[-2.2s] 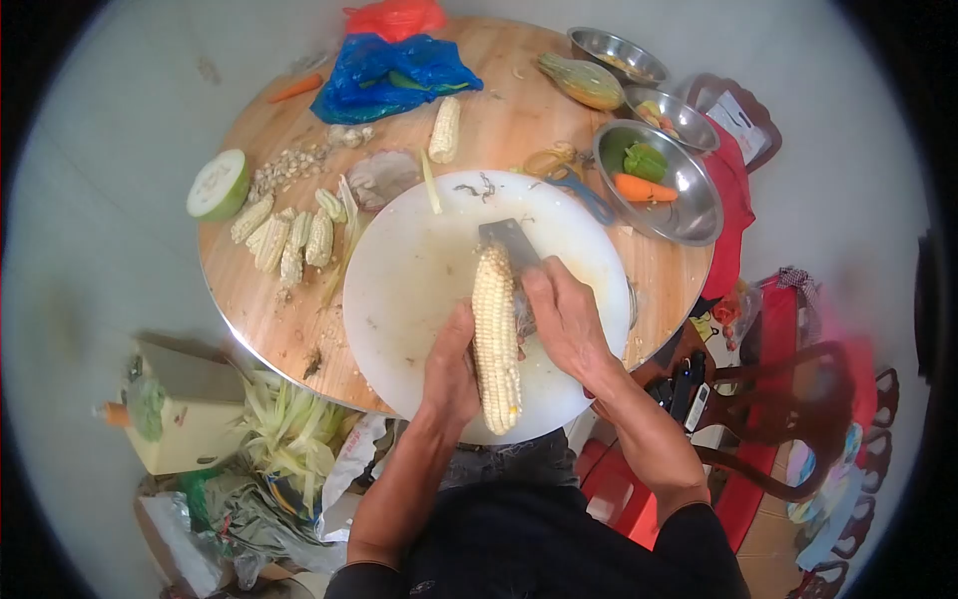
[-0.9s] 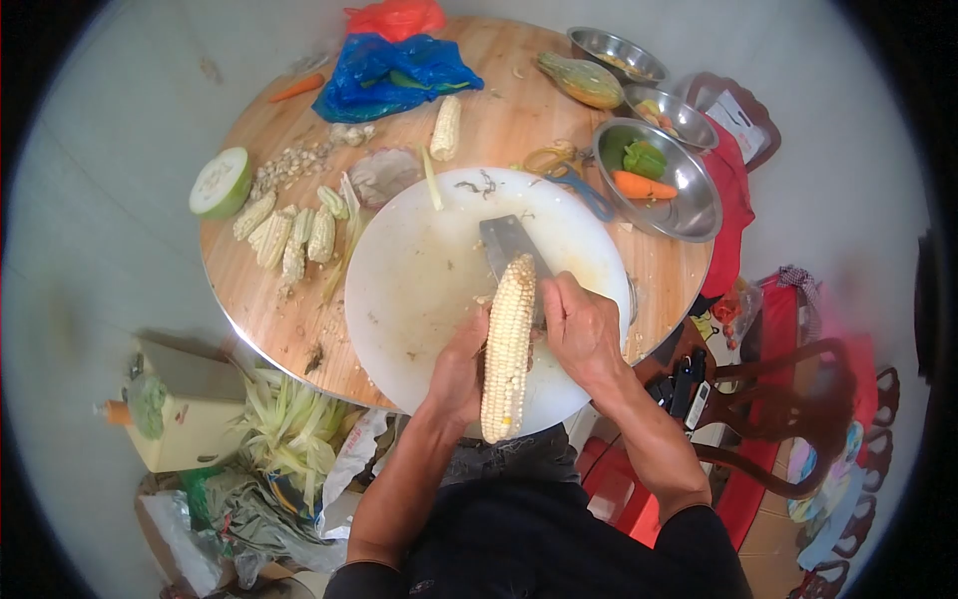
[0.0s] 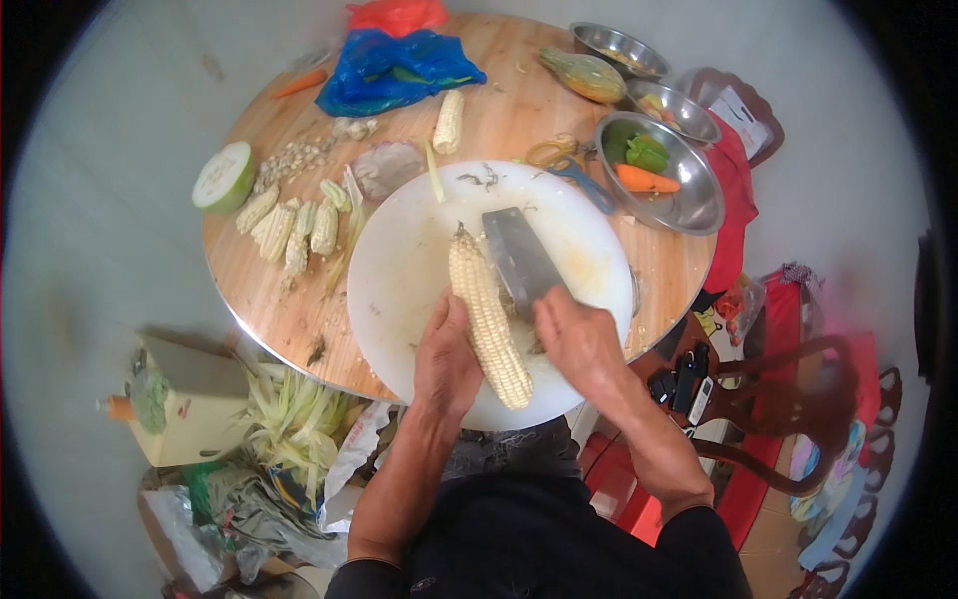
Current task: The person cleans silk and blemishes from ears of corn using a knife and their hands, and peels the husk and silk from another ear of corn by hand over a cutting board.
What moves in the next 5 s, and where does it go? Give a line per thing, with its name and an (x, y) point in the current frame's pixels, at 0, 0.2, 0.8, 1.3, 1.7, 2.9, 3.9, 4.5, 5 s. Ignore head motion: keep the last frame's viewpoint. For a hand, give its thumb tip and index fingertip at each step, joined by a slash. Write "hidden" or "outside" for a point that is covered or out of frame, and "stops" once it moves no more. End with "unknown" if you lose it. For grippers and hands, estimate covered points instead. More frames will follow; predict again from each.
long husked ear of corn: (488, 319) (486, 320) (479, 325) (471, 327) (469, 325) (473, 329) (496, 336) (492, 335) (496, 350)
right hand: (540, 311)/(553, 316) (535, 310)/(550, 311) (535, 323)/(542, 324) (519, 361)/(539, 357) (512, 412)/(528, 390) (561, 320)/(558, 344) (519, 297)/(529, 305) (506, 316)/(524, 321) (519, 306)/(529, 299)

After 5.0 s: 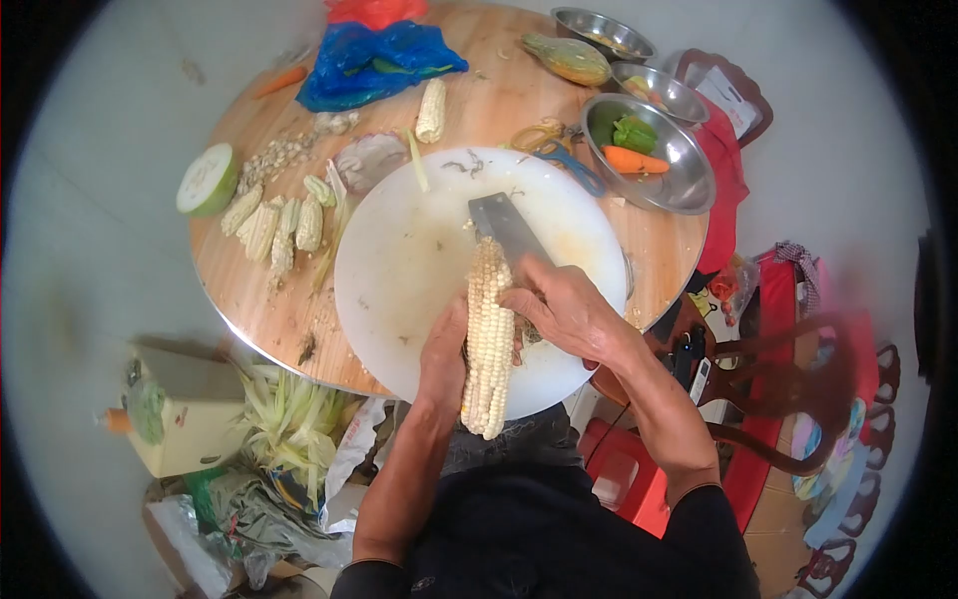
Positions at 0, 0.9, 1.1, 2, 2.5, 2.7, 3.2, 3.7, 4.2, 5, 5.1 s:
long husked ear of corn: (488, 338) (494, 339) (488, 332) (489, 319) (489, 322) (478, 326) (473, 328) (478, 333) (478, 335) (475, 344) (480, 347)
left hand: (453, 297)/(496, 287) (469, 297)/(502, 287) (458, 292)/(488, 283) (467, 298)/(477, 273) (449, 289)/(480, 269) (436, 296)/(470, 275) (430, 292)/(473, 282) (439, 297)/(477, 285) (442, 295)/(472, 277) (433, 291)/(474, 278) (439, 292)/(480, 282)
right hand: (510, 292)/(520, 285) (531, 288)/(540, 289) (537, 308)/(546, 310) (501, 320)/(517, 314) (495, 328)/(515, 322) (519, 299)/(536, 301) (522, 312)/(533, 315) (521, 309)/(531, 310) (507, 322)/(525, 318) (493, 336)/(506, 315) (494, 347)/(510, 327)

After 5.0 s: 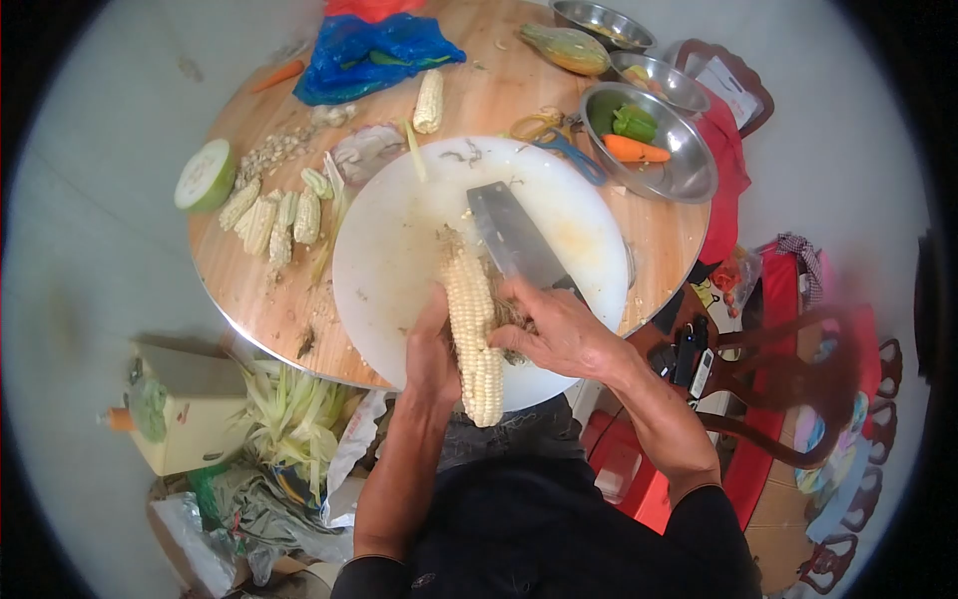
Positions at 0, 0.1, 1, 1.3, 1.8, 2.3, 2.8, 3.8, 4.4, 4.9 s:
left hand: (431, 281)/(473, 268) (438, 283)/(479, 272) (458, 296)/(487, 291) (458, 288)/(496, 288) (440, 289)/(475, 286) (447, 290)/(480, 287) (450, 285)/(472, 270) (432, 292)/(473, 278) (438, 301)/(475, 292) (443, 292)/(477, 275)
right hand: (493, 326)/(506, 305) (494, 337)/(510, 317) (541, 253)/(537, 271) (528, 269)/(533, 280) (517, 331)/(528, 327) (536, 296)/(538, 309) (492, 367)/(509, 366) (527, 304)/(532, 317) (507, 302)/(518, 310) (518, 304)/(524, 310)

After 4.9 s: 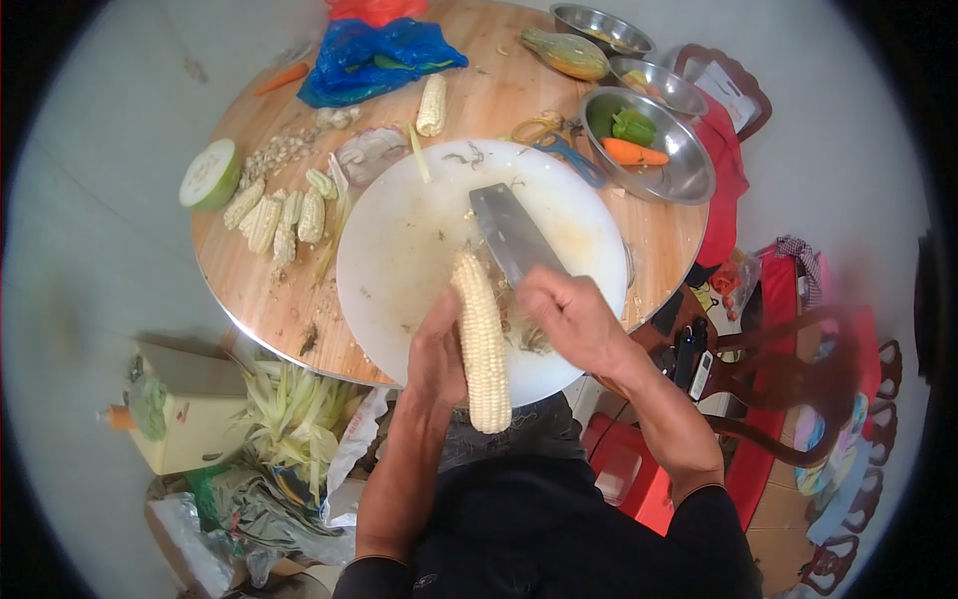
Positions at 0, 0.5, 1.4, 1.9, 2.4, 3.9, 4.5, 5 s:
long husked ear of corn: (481, 341) (496, 339) (480, 340) (482, 346) (476, 343) (467, 339) (419, 331) (315, 362)
clump of brown corn silk: (534, 340) (534, 340) (534, 340) (534, 340) (534, 340) (534, 340) (509, 329) (435, 352)
left hand: (446, 286)/(479, 271) (456, 280)/(481, 257) (445, 288)/(477, 274) (454, 289)/(481, 284) (446, 286)/(476, 283) (426, 283)/(468, 279) (369, 280)/(405, 261) (266, 311)/(283, 277)
right hand: (519, 297)/(526, 303) (493, 315)/(497, 296) (535, 271)/(533, 282) (502, 311)/(505, 302) (493, 325)/(501, 324) (523, 298)/(528, 310) (525, 312)/(528, 282) (449, 361)/(439, 352)

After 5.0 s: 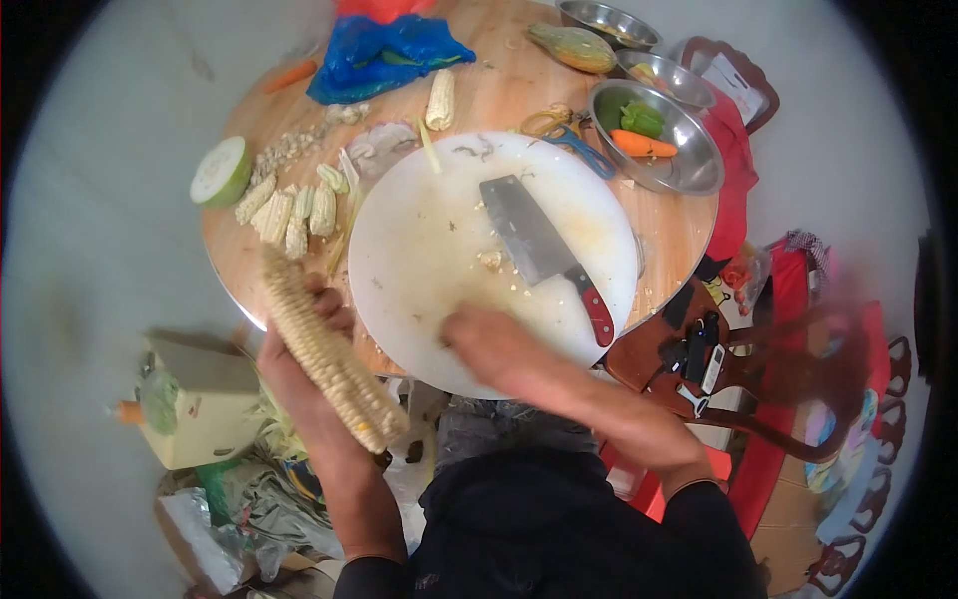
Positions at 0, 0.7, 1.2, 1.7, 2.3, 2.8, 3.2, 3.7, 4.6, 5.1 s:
long husked ear of corn: (326, 350) (404, 331) (442, 319) (477, 306) (472, 292) (464, 357) (455, 365) (407, 331) (392, 306) (386, 323)
cleaver with red handle: (531, 238) (531, 238) (531, 238) (532, 236) (544, 224) (484, 264) (482, 285) (453, 280) (445, 154) (486, 226)
left hand: (278, 300)/(295, 266) (350, 280)/(396, 259) (441, 308)/(457, 279) (500, 351)/(462, 280) (491, 321)/(459, 269) (471, 321)/(464, 332) (461, 350)/(463, 342) (303, 313)/(400, 311) (340, 309)/(357, 305) (337, 332)/(349, 315)
right hand: (461, 351)/(450, 342) (407, 386)/(414, 350) (534, 325)/(549, 286) (581, 275)/(588, 250) (577, 274)/(577, 283) (550, 312)/(556, 306) (545, 320)/(542, 309) (529, 313)/(525, 301) (509, 261)/(527, 265) (533, 266)/(547, 279)

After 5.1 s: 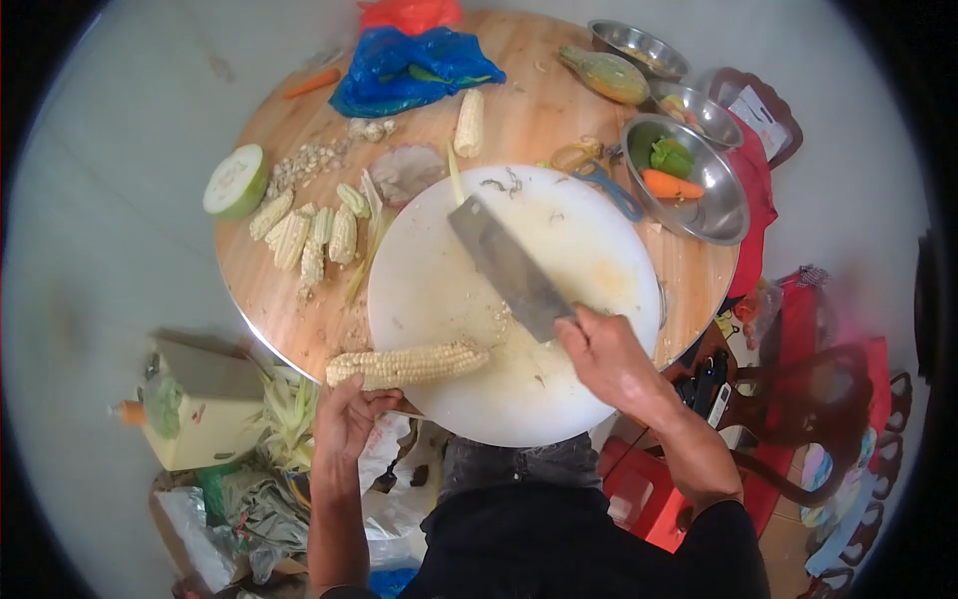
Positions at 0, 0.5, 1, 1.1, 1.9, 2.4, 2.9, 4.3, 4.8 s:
long husked ear of corn: (406, 365) (437, 388) (455, 397) (465, 396) (512, 405) (514, 422) (557, 389) (539, 361) (537, 392)
cleaver with red handle: (516, 277) (582, 256) stops
left hand: (356, 373)/(367, 353) (397, 447)/(378, 378) (421, 457)/(394, 403) (425, 457)/(399, 397) (478, 454)/(469, 439) (484, 467)/(496, 461) (510, 451)/(526, 429) (533, 413)/(482, 360) (523, 420)/(499, 371)
right hand: (563, 327)/(574, 336) (614, 281)/(617, 305) (580, 336)/(574, 306) (575, 353)/(565, 333) (617, 297)/(605, 294) (564, 463)/(571, 463) (563, 390)/(564, 346) (535, 435)/(541, 422) (568, 379)/(568, 358)

